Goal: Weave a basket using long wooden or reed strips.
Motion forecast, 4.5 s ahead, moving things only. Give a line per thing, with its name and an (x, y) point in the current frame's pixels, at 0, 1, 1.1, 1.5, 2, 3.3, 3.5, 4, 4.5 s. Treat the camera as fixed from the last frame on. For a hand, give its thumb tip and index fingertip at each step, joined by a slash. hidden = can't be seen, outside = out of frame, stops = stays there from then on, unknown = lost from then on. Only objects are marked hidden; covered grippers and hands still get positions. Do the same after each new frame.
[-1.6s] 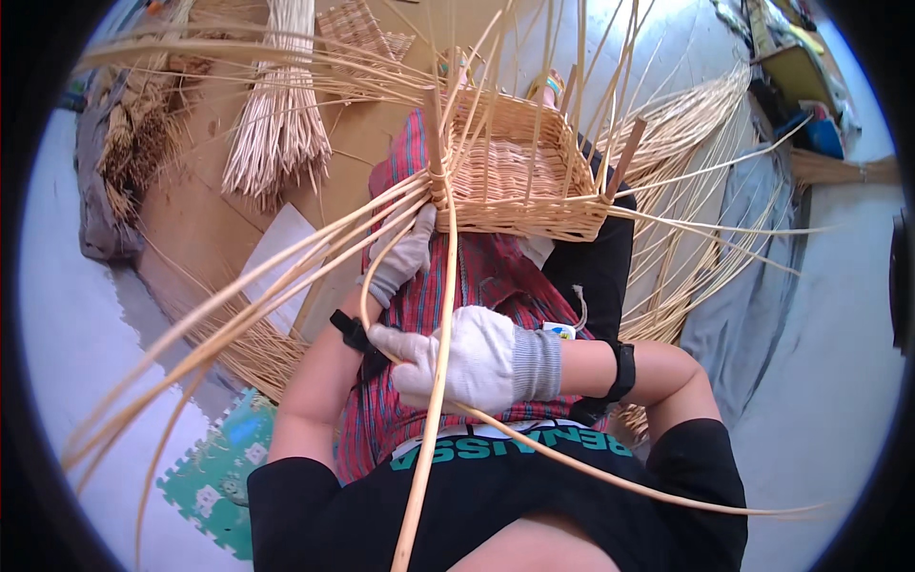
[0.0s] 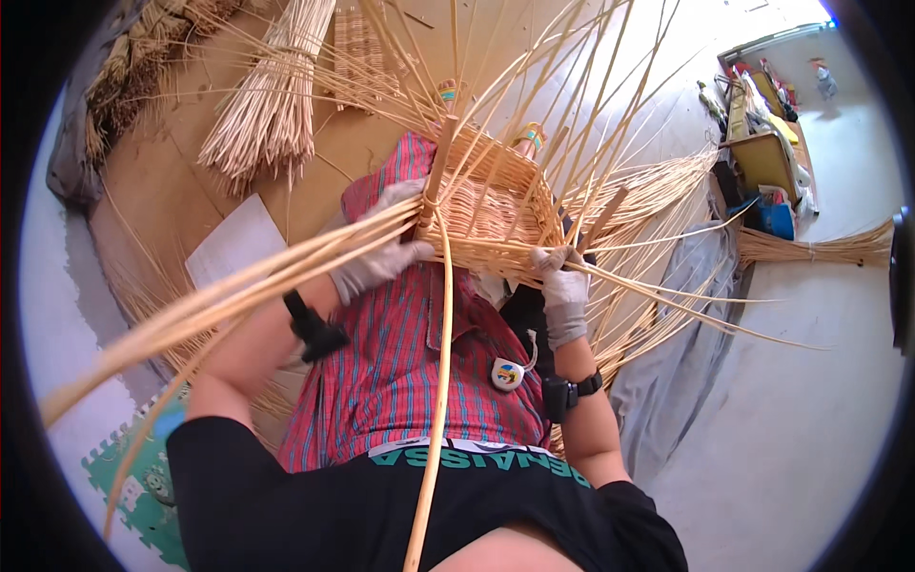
partly woven reed basket: (489, 207) (490, 218) (484, 214) (491, 207) (501, 216) (507, 221) (505, 222) (507, 224) (488, 210)
left hand: (441, 232)/(430, 191) (461, 221)/(431, 186) (460, 227)/(434, 186) (468, 230)/(424, 188) (441, 266)/(431, 246) (410, 259)/(410, 218) (412, 257)/(408, 224) (411, 258)/(402, 229) (459, 223)/(454, 234)
right hand: (533, 250)/(548, 264) (472, 138)/(505, 72) (476, 139)/(526, 76) (561, 277)/(552, 261) (600, 282)/(598, 278) (468, 140)/(497, 139) (473, 132)/(471, 137) (542, 178)/(519, 155) (553, 276)/(536, 272)

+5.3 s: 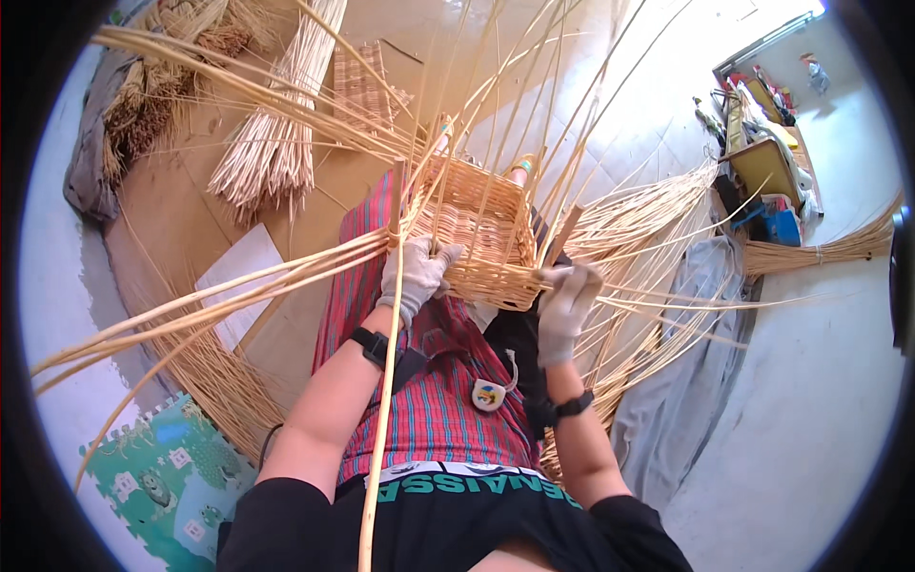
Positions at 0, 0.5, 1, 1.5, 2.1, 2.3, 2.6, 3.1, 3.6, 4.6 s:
partly woven reed basket: (475, 233) (486, 235) (467, 225) (474, 222) (561, 221) (556, 218) (566, 237) (537, 226) (510, 254) (508, 246)
left hand: (460, 248)/(448, 256) (494, 249)/(494, 233) (512, 264)/(498, 265) (404, 220)/(392, 196) (543, 194)/(534, 172) (547, 189)/(537, 165) (542, 197)/(530, 176) (479, 161)/(471, 145) (497, 255)/(530, 218) (439, 253)/(428, 215)
right hand: (575, 254)/(579, 242) (618, 288)/(623, 288) (557, 254)/(591, 212) (512, 260)/(541, 237) (589, 247)/(609, 231) (594, 245)/(617, 227) (596, 267)/(618, 247) (574, 257)/(609, 228) (504, 290)/(545, 219) (510, 356)/(499, 342)

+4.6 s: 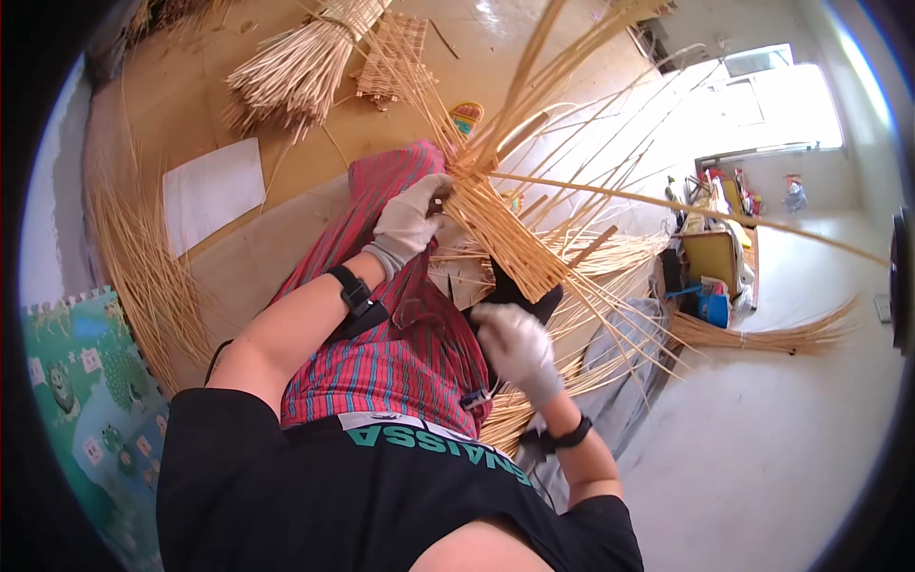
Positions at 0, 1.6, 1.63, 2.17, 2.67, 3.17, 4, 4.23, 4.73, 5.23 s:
partly woven reed basket: (508, 236) (502, 226) (502, 223) (505, 230) (500, 237) (486, 219) (479, 219) (490, 227) stops
left hand: (444, 221)/(450, 185) (491, 193)/(481, 167) (490, 194)/(480, 167) (483, 179)/(487, 174) (493, 144)/(497, 192) (461, 126)/(485, 138) (457, 198)/(451, 180) (471, 195)/(467, 167) (456, 183)/(438, 167) (500, 232)/(479, 238)
right hand: (486, 329)/(479, 314) (530, 80)/(546, 81) (529, 85)/(545, 87) (527, 150)/(528, 148) (447, 254)/(452, 250) (538, 264)/(526, 259) (553, 160)/(564, 146) (558, 277)/(564, 268) (560, 263)/(564, 261) (579, 178)/(595, 157)

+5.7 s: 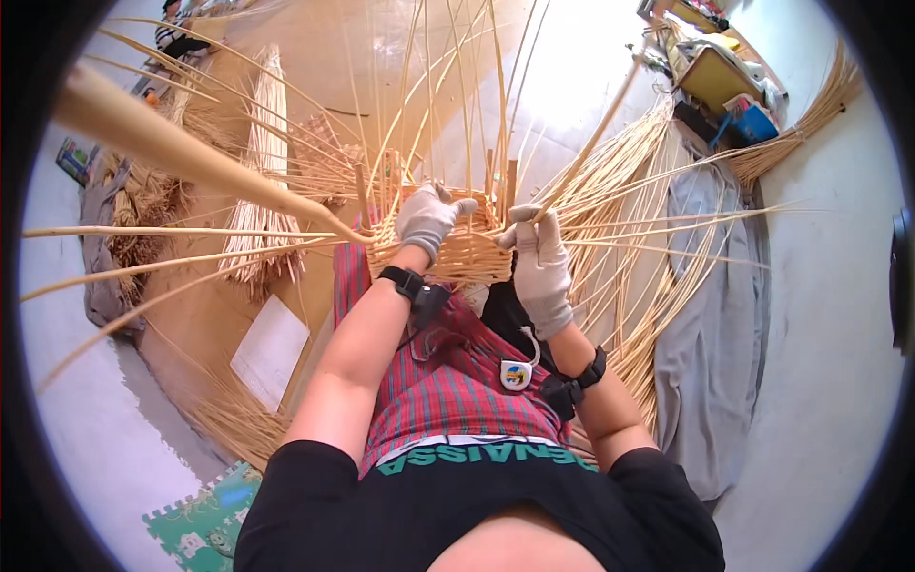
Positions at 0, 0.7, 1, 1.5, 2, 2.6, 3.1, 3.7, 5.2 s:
small white tape measure: (515, 375) (515, 375) (515, 375) (515, 375) (515, 375) (515, 375) (515, 375) hidden (562, 171)
left hand: (471, 200)/(439, 186) (392, 285)/(371, 243) (393, 292)/(368, 248) (397, 300)/(374, 251) (424, 235)/(416, 228) (439, 226)/(418, 234) (483, 220)/(475, 220) (475, 243)/(464, 229) (364, 176)/(377, 163)
right hand: (521, 223)/(514, 218) (400, 164)/(411, 167) (358, 156)/(364, 171) (487, 221)/(465, 224) (498, 227)/(503, 223) (541, 214)/(532, 212) (559, 213)/(563, 207) (492, 393)/(495, 369) (546, 169)/(560, 173)

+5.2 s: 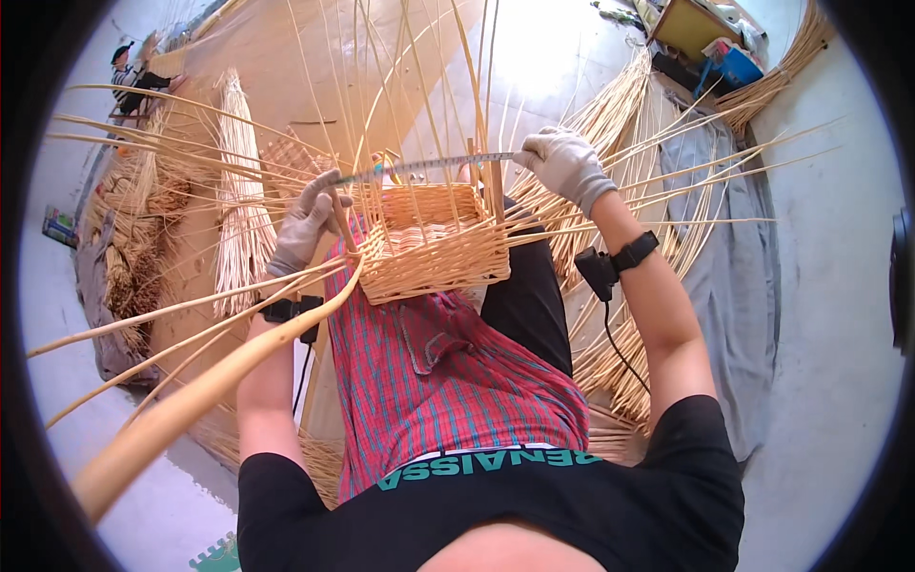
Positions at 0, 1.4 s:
partly woven reed basket: (429, 240) (449, 184)
small white tape measure: (532, 157) (502, 371)
left hand: (328, 198)/(340, 180) (502, 154)/(502, 163)
right hand: (518, 154)/(534, 155) (567, 82)/(576, 100)

